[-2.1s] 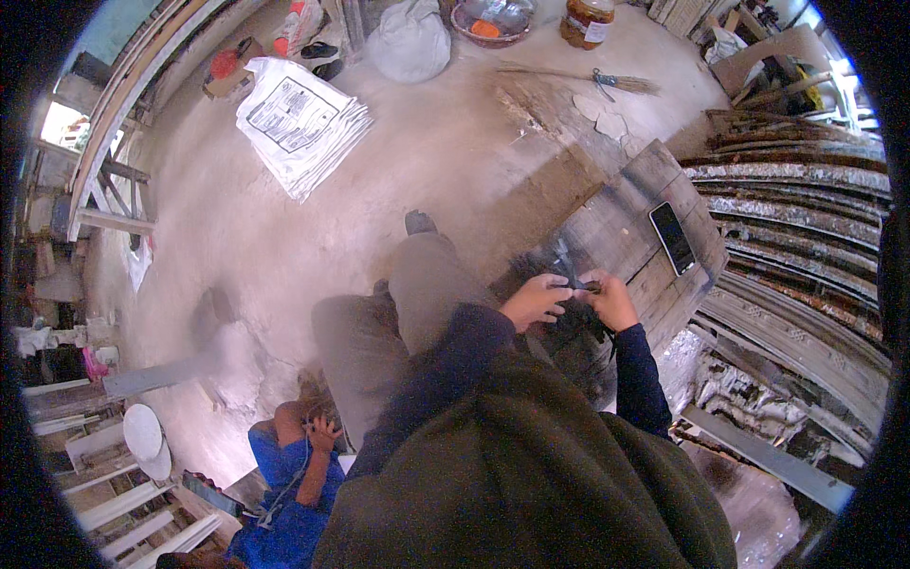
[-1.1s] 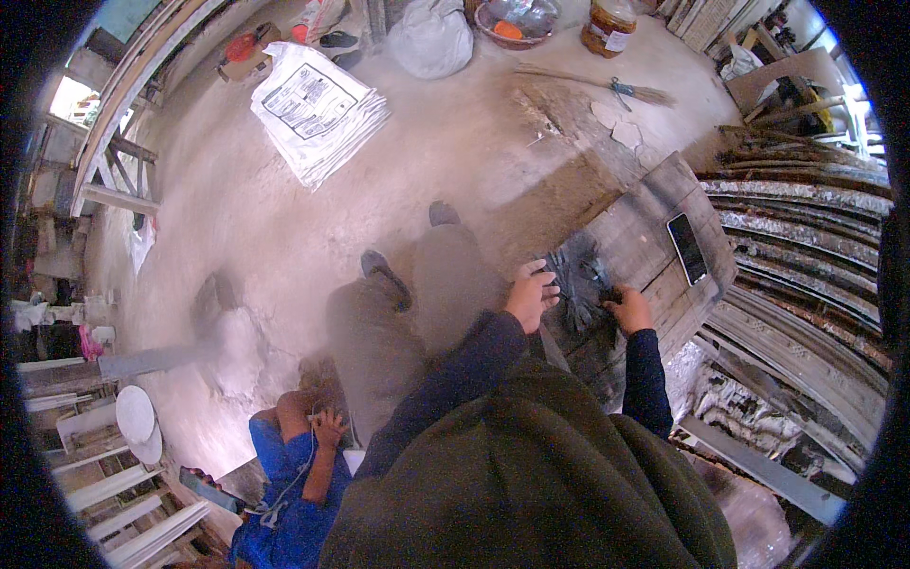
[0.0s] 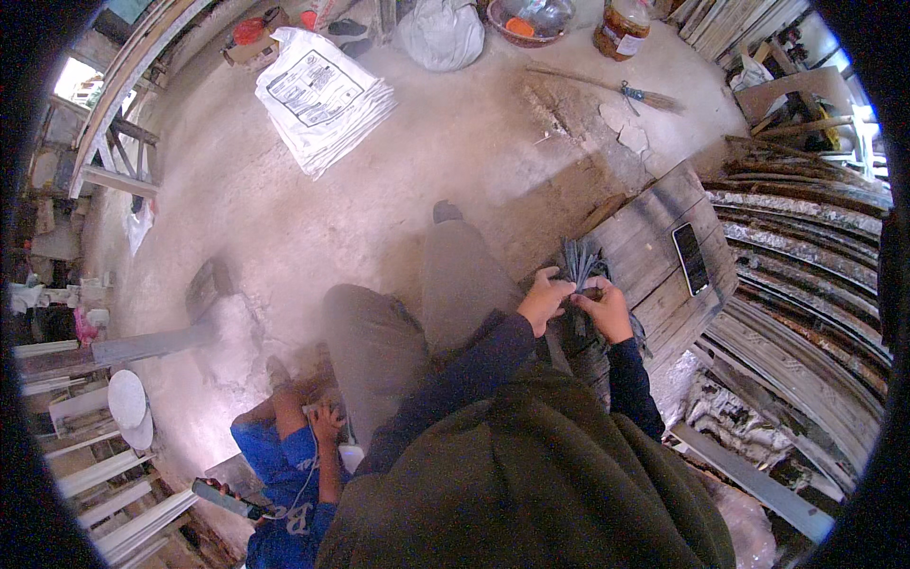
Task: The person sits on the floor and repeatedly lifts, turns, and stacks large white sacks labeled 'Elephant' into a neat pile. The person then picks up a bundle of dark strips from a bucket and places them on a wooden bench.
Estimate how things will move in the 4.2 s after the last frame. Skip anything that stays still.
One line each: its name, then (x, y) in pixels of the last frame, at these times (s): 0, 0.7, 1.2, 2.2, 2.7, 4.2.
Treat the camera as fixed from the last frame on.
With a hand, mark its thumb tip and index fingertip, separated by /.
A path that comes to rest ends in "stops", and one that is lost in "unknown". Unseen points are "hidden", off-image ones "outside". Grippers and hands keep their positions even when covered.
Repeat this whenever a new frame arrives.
bundle of dark strips: (580, 292) (581, 291) (582, 292) (579, 290) (581, 290) (603, 303)
single dark strip: hidden hidden hidden hidden (617, 313) (699, 350)
left hand: (570, 284)/(562, 273) (578, 290)/(578, 286) (584, 291)/(584, 281) (579, 283)/(576, 276) (580, 282)/(574, 275) (586, 301)/(564, 275)
right hand: (576, 300)/(583, 292) (583, 291)/(590, 280) (593, 274)/(597, 283) (588, 321)/(595, 307) (608, 310)/(609, 311) (843, 373)/(835, 373)

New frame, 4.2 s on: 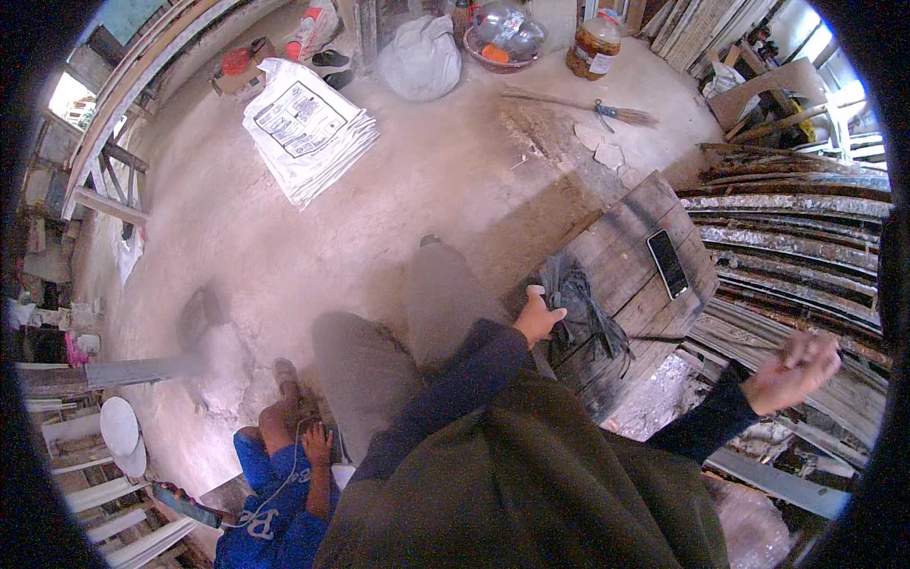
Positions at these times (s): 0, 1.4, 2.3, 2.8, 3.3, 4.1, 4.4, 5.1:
bundle of dark strips: (580, 310) (593, 324) stops
single dark strip: (675, 341) (510, 308) (407, 364) (407, 373) (415, 341) (446, 297) (458, 323) (447, 331)
left hand: (564, 311)/(542, 289) (486, 310)/(490, 293) (362, 334)/(367, 312) (341, 334)/(345, 320) (392, 339)/(395, 330) (448, 324)/(452, 322) (452, 327)/(456, 323) (442, 321)/(443, 318)
right hand: (827, 340)/(818, 342) (530, 309)/(531, 304) (450, 348)/(441, 325) (514, 295)/(504, 297) (484, 314)/(483, 302) (459, 336)/(468, 333) (464, 333)/(467, 327) (466, 343)/(448, 331)

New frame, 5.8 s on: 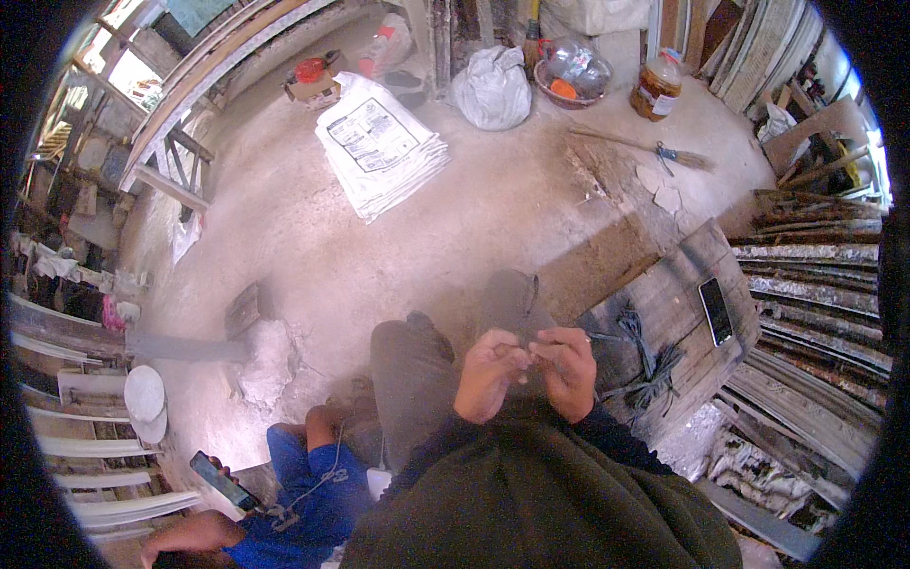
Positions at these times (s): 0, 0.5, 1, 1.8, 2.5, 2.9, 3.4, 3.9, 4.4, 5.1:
bundle of dark strips: (647, 361) (647, 361) (647, 361) (647, 361) (647, 361) (647, 361) (647, 361) (647, 361) (648, 360) (633, 286)
single dark strip: (529, 334) (536, 356) (541, 360) (540, 359) (548, 363) (544, 355) (520, 366) (582, 393) (526, 350) (427, 209)
left hand: (523, 358)/(515, 349) (532, 364)/(523, 358) (538, 376)/(535, 365) (535, 370)/(518, 319) (537, 368)/(536, 358) (537, 363)/(536, 351) (506, 351)/(507, 346) (574, 392)/(572, 382) (523, 329)/(518, 329) (428, 199)/(425, 208)
right hand: (537, 357)/(536, 346) (542, 362)/(541, 353) (545, 360)/(540, 360) (549, 362)/(547, 356) (552, 363)/(547, 362) (545, 363)/(549, 361) (534, 384)/(544, 377) (566, 397)/(574, 390) (643, 372)/(671, 358) (629, 307)/(645, 296)

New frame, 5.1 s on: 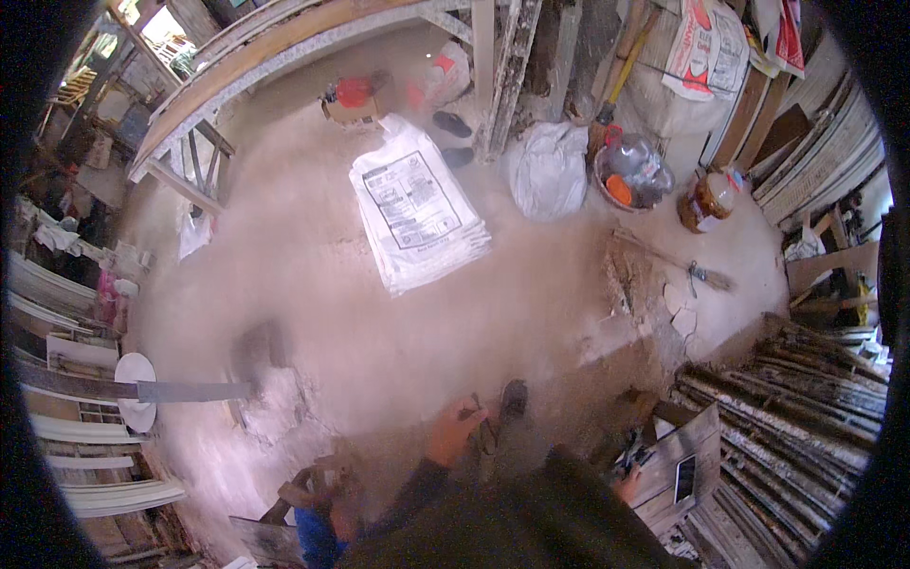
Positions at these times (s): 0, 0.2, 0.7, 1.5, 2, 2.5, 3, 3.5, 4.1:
bundle of dark strips: (630, 455) (639, 382) (517, 179) (419, 115) (421, 158) (410, 192) stops
single dark strip: (485, 421) (499, 368) (470, 228) (385, 134) (411, 184) (418, 225) (412, 225) (413, 196) (413, 193)
left hand: (488, 415)/(481, 415) (500, 365)/(495, 364) (467, 215)/(468, 222) (375, 134)/(377, 137) (401, 186)/(403, 187) (418, 223)/(420, 228) (403, 219)/(404, 223) (409, 196)/(405, 199) (423, 199)/(420, 202)
right hand: (621, 471)/(636, 461) (632, 406)/(642, 392) (516, 185)/(514, 174) (421, 109)/(418, 109) (417, 152)/(413, 152) (412, 188)/(405, 189) (401, 194)/(389, 198) (407, 181)/(404, 188) (403, 186)/(404, 189)

